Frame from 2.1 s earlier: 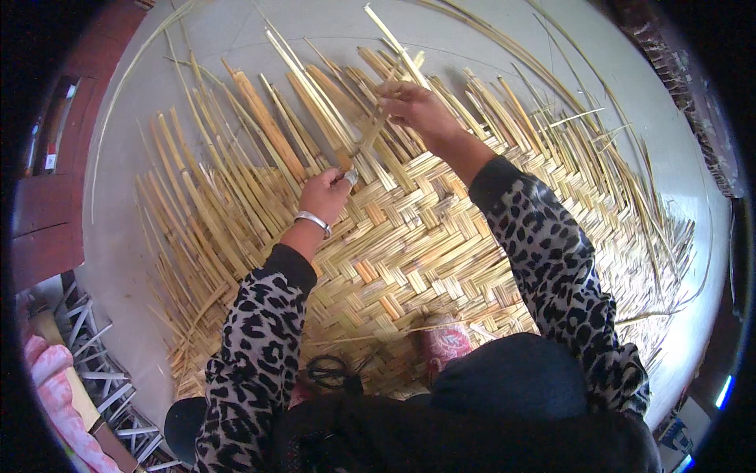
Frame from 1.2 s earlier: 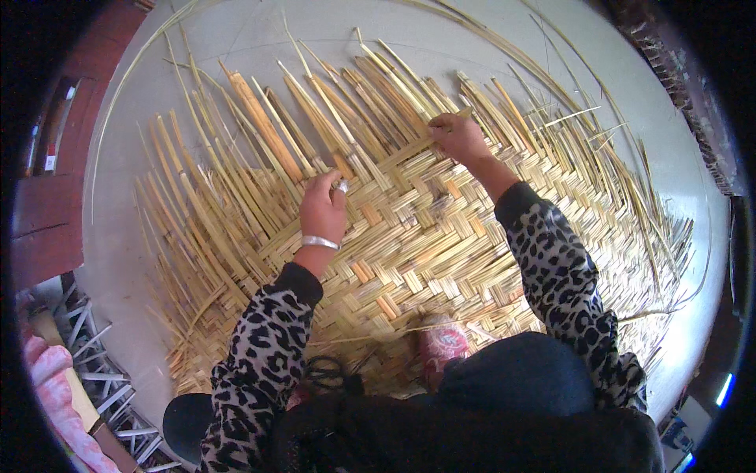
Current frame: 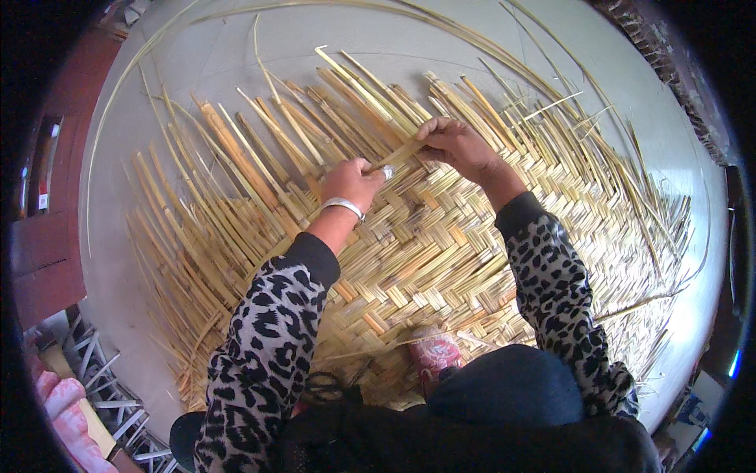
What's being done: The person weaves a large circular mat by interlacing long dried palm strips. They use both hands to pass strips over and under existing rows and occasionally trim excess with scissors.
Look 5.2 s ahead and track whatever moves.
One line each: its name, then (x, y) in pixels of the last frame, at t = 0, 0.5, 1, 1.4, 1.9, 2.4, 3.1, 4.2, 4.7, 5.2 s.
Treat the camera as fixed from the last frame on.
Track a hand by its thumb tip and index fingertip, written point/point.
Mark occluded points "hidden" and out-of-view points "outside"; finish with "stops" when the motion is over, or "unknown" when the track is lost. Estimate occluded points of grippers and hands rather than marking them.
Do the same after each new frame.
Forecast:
long dried palm strip: (396, 156) (348, 132) (340, 130) (329, 134) (338, 135) (339, 134) (344, 133) (340, 132) (380, 147) (382, 160)
left hand: (385, 173)/(370, 174) (366, 165)/(356, 172) (361, 164)/(350, 176) (355, 163)/(348, 176) (359, 162)/(352, 173) (361, 162)/(353, 173) (360, 162)/(354, 175) (360, 162)/(354, 176) (372, 168)/(367, 174) (366, 169)/(367, 168)
right hand: (427, 138)/(420, 136) (382, 133)/(381, 126) (369, 147)/(379, 135) (373, 151)/(379, 134) (380, 151)/(386, 136) (381, 150)/(383, 138) (386, 148)/(381, 138) (382, 147)/(389, 141) (389, 127)/(384, 126) (398, 126)/(392, 123)

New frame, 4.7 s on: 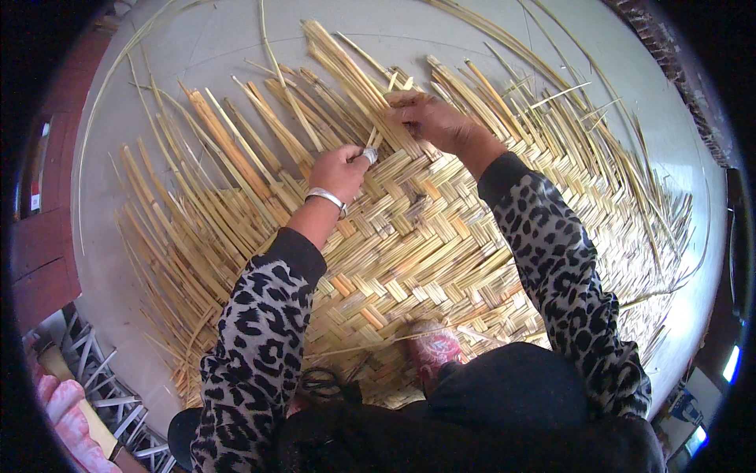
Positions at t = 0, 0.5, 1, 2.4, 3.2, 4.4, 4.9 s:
long dried palm strip: (378, 132) (380, 146) (365, 160) (427, 118) (392, 104) (219, 306) (209, 305)
left hand: (370, 155)/(364, 162) (364, 156)/(364, 155) (340, 190)/(333, 165) (425, 127)/(413, 128) (410, 113)/(397, 112) (204, 352)/(208, 348) (172, 368)/(173, 359)
right hand: (389, 112)/(383, 111) (398, 111)/(392, 108) (408, 120)/(407, 113) (447, 77)/(439, 81) (400, 79)/(400, 78) (374, 222)/(337, 204) (345, 382)/(344, 374)

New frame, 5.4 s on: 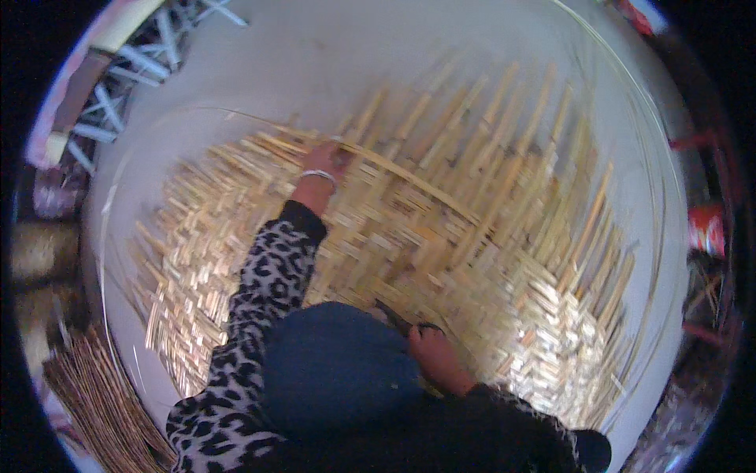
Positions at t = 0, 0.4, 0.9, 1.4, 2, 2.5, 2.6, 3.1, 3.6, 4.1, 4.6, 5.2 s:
black scissors: (404, 325) (386, 299) (355, 252) (311, 185) (237, 161) (298, 186) (329, 209) (463, 359) stops
long dried palm strip: (396, 169) (374, 155) (341, 137) (317, 121) (335, 135) (408, 172) (408, 172) (408, 172) (430, 188) (475, 178) (482, 173) (496, 179)
dried palm strip with thin tapering tail: hidden hidden hidden hidden hidden (188, 140) (209, 145) (407, 268) stops
left hand: (336, 143)/(337, 144) (315, 126)/(315, 128) (252, 105)/(254, 106) (233, 103)/(235, 110) (221, 120)/(225, 126) (252, 146)/(254, 149) (282, 165)/(284, 168) (431, 344)/(420, 348) (426, 175)/(428, 178) (478, 164)/(472, 154) (480, 180)/(467, 182) (475, 185)/(468, 182)
right hand: (415, 348)/(419, 338) (431, 347)/(434, 333) (431, 348)/(435, 331) (296, 204)/(322, 190) (225, 147)/(241, 176) (274, 190)/(294, 199) (316, 218)/(338, 218) (486, 283)/(485, 273) (462, 211)/(470, 207) (476, 205)/(483, 204) stops

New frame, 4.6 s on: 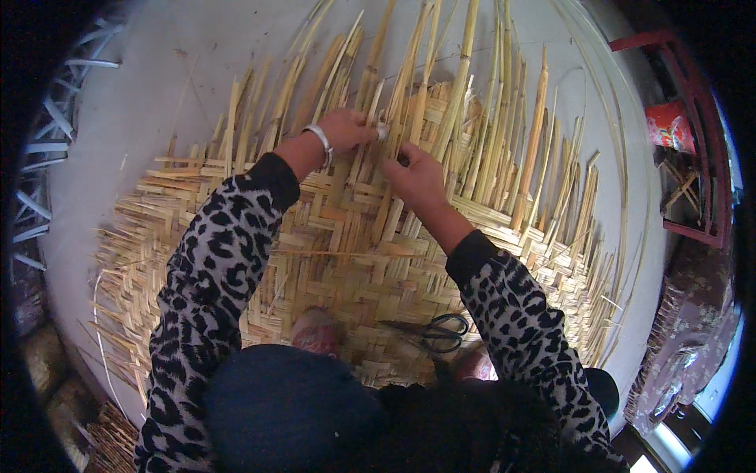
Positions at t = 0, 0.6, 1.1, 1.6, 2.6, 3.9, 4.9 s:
long dried palm strip: (397, 118) (413, 120) (367, 157) (358, 180) (304, 169) (363, 123) (372, 120)
left hand: (383, 132)/(371, 137) (376, 139)/(370, 138) (353, 148)/(349, 132) (336, 166)/(326, 163) (285, 144)/(283, 150) (328, 133)/(314, 125) (331, 135)/(319, 130)
right hand: (386, 162)/(395, 160) (389, 163)/(397, 162) (381, 181)/(378, 166) (393, 193)/(387, 182) (323, 178)/(330, 170) (337, 163)/(351, 157) (337, 164)/(348, 155)

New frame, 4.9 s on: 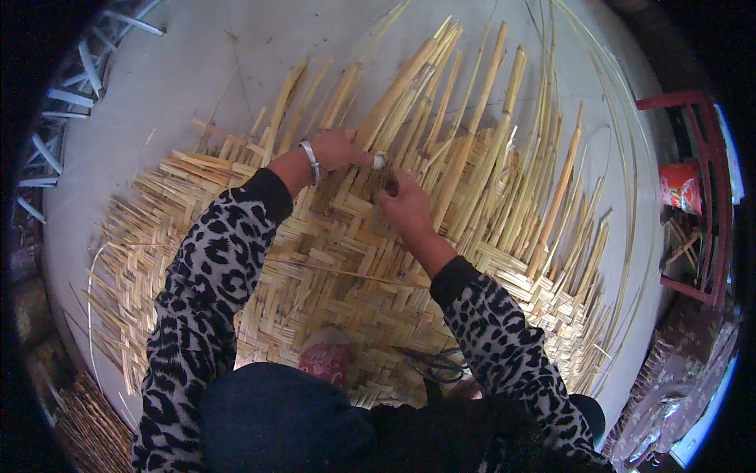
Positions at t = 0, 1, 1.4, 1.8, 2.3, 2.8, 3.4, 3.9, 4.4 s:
long dried palm strip: (408, 148) (295, 168) (276, 162) (294, 125) (327, 125) (280, 135) (272, 160) (280, 169) (291, 171)
dried palm strip with thin tapering tail: (331, 270) (331, 270) (331, 270) (331, 270) (331, 270) (331, 270) (331, 270) (331, 270) (314, 256)
left hand: (381, 161)/(366, 152) (277, 149)/(278, 151) (249, 141)/(260, 141) (290, 148)/(296, 137) (298, 163)/(309, 152) (292, 148)/(299, 136) (268, 156)/(264, 147) (271, 158)/(263, 152) (280, 195)/(278, 184)
right hand: (378, 189)/(388, 182) (378, 199)/(379, 190) (324, 175)/(322, 165) (302, 158)/(314, 155) (319, 151)/(324, 156) (311, 170)/(317, 165) (321, 176)/(318, 171) (322, 184)/(318, 180) (338, 265)/(336, 253)

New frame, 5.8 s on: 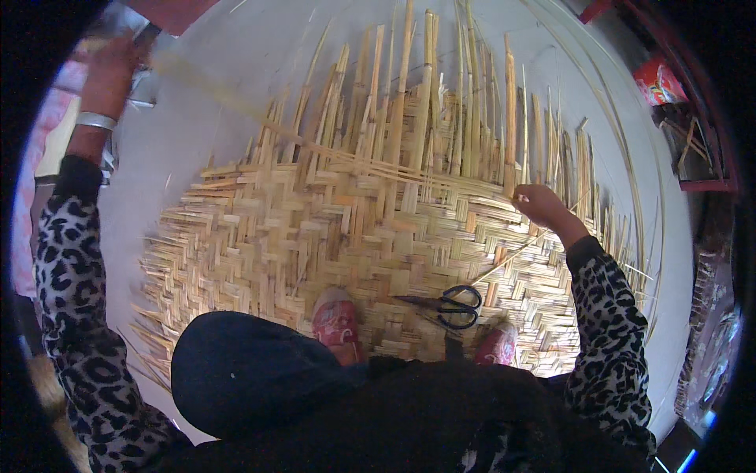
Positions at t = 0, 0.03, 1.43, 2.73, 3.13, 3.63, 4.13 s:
dried palm strip with thin tapering tail: (319, 148) (322, 151) (374, 97) (399, 117) (454, 133) (460, 166) (464, 167)
left hand: (123, 72)/(138, 48) (135, 87)/(151, 65) (361, 138)/(353, 138) (374, 138)/(379, 134) (347, 141)/(345, 138) (335, 152)/(329, 150) (341, 151)/(334, 151)
right hand: (514, 201)/(518, 200) (512, 200)/(516, 198) (432, 137)/(437, 140) (416, 92)/(400, 96) (473, 133)/(466, 132) (512, 171)/(502, 170) (538, 182)/(528, 180)

